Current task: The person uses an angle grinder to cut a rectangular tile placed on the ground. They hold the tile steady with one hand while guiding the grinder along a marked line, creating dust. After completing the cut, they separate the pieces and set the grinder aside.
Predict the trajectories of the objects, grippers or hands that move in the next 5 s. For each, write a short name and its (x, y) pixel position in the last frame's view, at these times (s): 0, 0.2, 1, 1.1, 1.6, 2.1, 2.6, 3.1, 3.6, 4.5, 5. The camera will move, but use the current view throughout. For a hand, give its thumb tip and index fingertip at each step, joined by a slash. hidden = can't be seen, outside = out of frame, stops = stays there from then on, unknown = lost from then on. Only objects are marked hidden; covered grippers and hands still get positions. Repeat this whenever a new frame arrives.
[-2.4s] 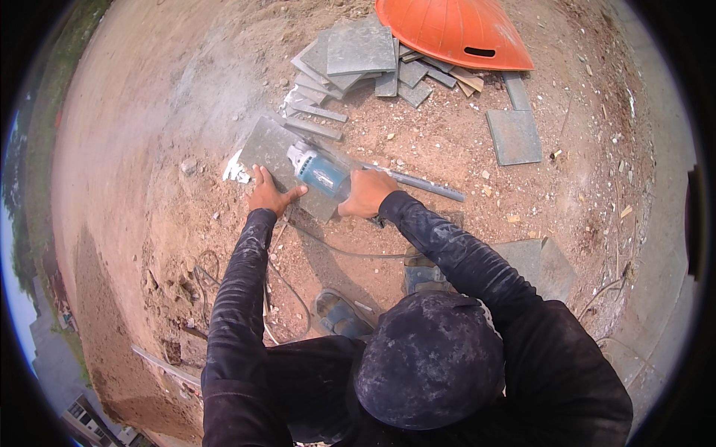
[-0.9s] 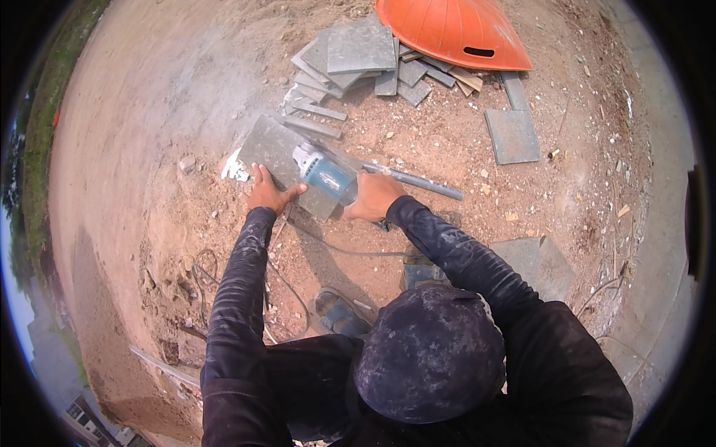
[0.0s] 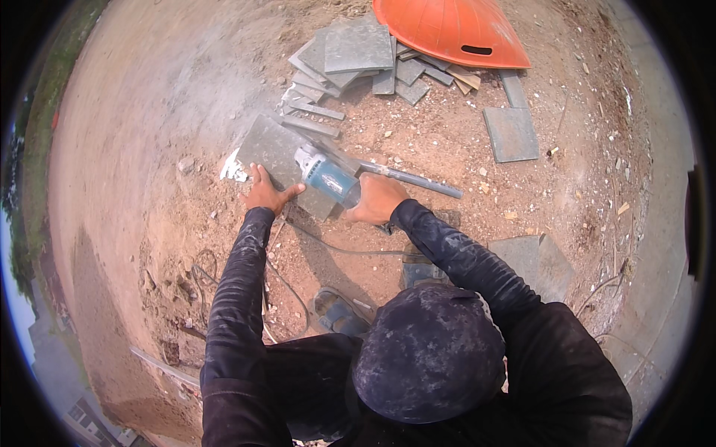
teal angle grinder: (332, 180) (332, 180) (335, 182) (335, 183) (337, 183) (338, 184) (341, 187) (343, 189) (345, 190) stops

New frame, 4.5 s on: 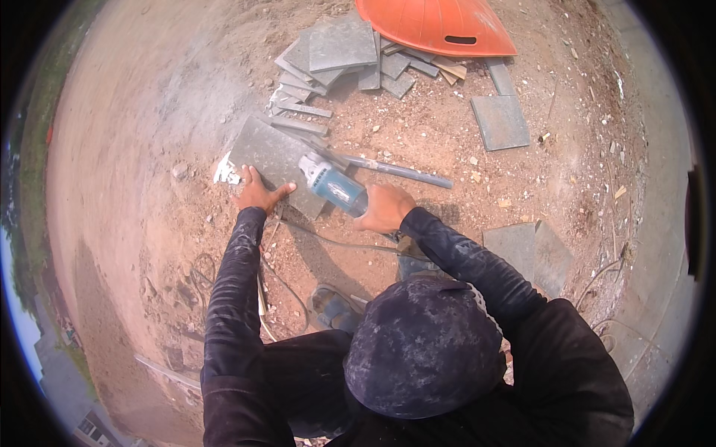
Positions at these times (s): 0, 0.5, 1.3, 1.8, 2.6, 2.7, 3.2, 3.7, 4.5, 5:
teal angle grinder: (339, 188) (337, 190) (343, 190) (327, 179) (305, 172) (304, 173) (301, 169) (293, 165) (303, 171) (310, 176)
gray rectangular tile: (283, 164) (281, 165) (284, 165) (276, 165) (263, 159) (263, 159) (262, 158) (257, 154) (263, 157) (269, 160)
right hand: (361, 224)/(375, 203) (360, 225)/(374, 203) (362, 227)/(377, 205) (348, 214)/(360, 192) (322, 204)/(335, 182) (324, 206)/(336, 184) (324, 201)/(334, 181) (315, 197)/(327, 173) (322, 203)/(335, 179) (328, 208)/(341, 185)

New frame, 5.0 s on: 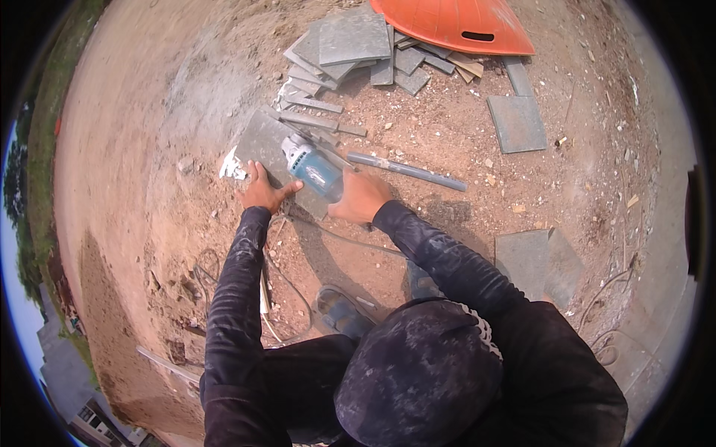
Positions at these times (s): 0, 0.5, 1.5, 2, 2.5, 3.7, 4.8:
teal angle grinder: (319, 173) (324, 177) (329, 180) (328, 180) (334, 183) (340, 187) (343, 189)
right hand: (337, 208)/(351, 184) (343, 213)/(358, 187) (348, 215)/(363, 191) (345, 218)/(363, 192) (350, 222)/(370, 191) (360, 226)/(376, 189) (361, 227)/(377, 195)

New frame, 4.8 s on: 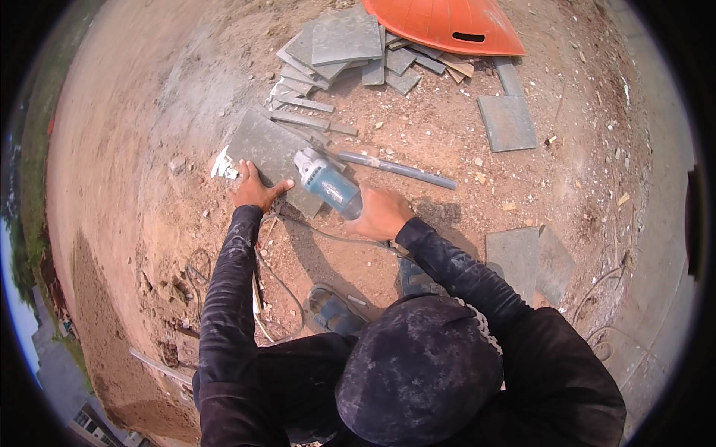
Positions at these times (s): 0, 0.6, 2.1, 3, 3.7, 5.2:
teal angle grinder: (333, 188) (336, 192) (339, 194) (322, 180) (282, 155) (293, 163)
gray rectangular tile: hidden (279, 161) (278, 160) (277, 157) (254, 150) (258, 152)
right hand: (352, 225)/(368, 194) (356, 228)/(371, 201) (359, 233)/(374, 203) (344, 216)/(359, 191) (295, 186)/(315, 162) (313, 199)/(329, 171)

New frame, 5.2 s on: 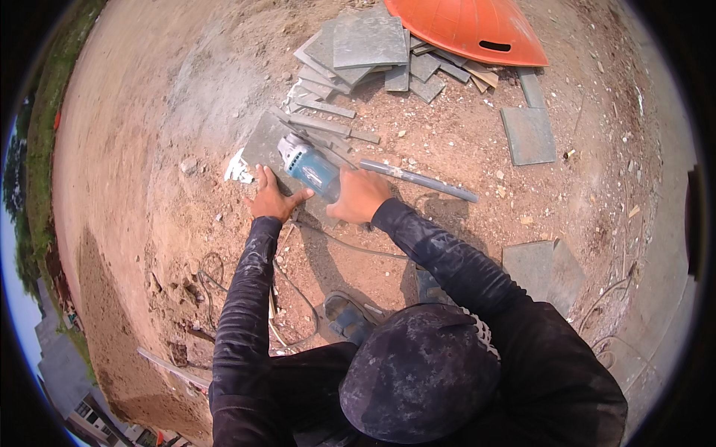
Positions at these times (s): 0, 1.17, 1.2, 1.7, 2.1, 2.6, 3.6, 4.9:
teal angle grinder: (313, 171) (317, 174) (316, 174) (327, 180) (325, 178) (334, 186) (315, 171) (262, 135)
gray rectangular tile: (275, 156) (278, 158) (277, 159) (284, 161) (286, 162) (288, 164) (281, 161) (293, 178)
right hand: (334, 209)/(350, 180) (342, 210)/(356, 184) (341, 209)/(354, 184) (349, 216)/(363, 188) (347, 214)/(361, 186) (353, 224)/(368, 196) (334, 206)/(349, 182) (271, 164)/(290, 145)

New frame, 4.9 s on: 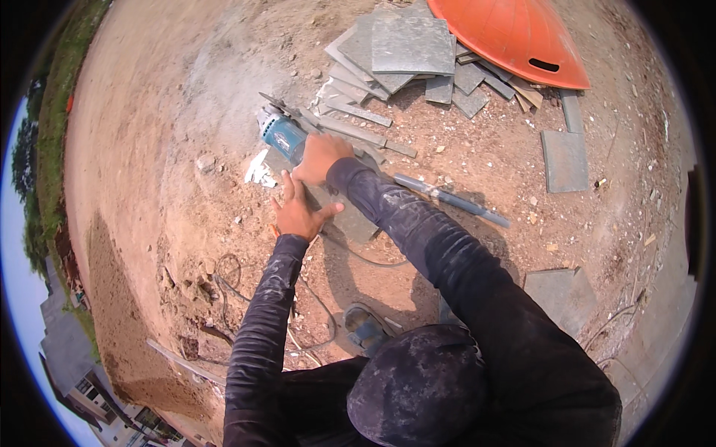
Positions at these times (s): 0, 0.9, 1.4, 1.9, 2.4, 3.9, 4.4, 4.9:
teal angle grinder: (288, 139) (324, 167) (347, 187) (367, 204) (379, 213) (482, 208) (495, 205) (483, 206)
gray rectangular tile: (319, 186) (298, 165) (306, 168) (316, 173) (321, 172) (335, 170) (335, 173) (302, 204)
left hand: (344, 209)/(292, 174) (334, 206)/(289, 171) (340, 205)/(285, 172) (339, 204)/(284, 171) (340, 202)/(285, 170) (378, 214)/(387, 222) (359, 206)/(367, 207) (316, 247)/(314, 237)
right hand: (297, 172)/(317, 150) (343, 204)/(358, 177) (368, 228)/(383, 198) (386, 246)/(404, 216) (397, 253)/(413, 224) (481, 256)/(490, 237) (492, 253)/(499, 232) (482, 255)/(489, 231)

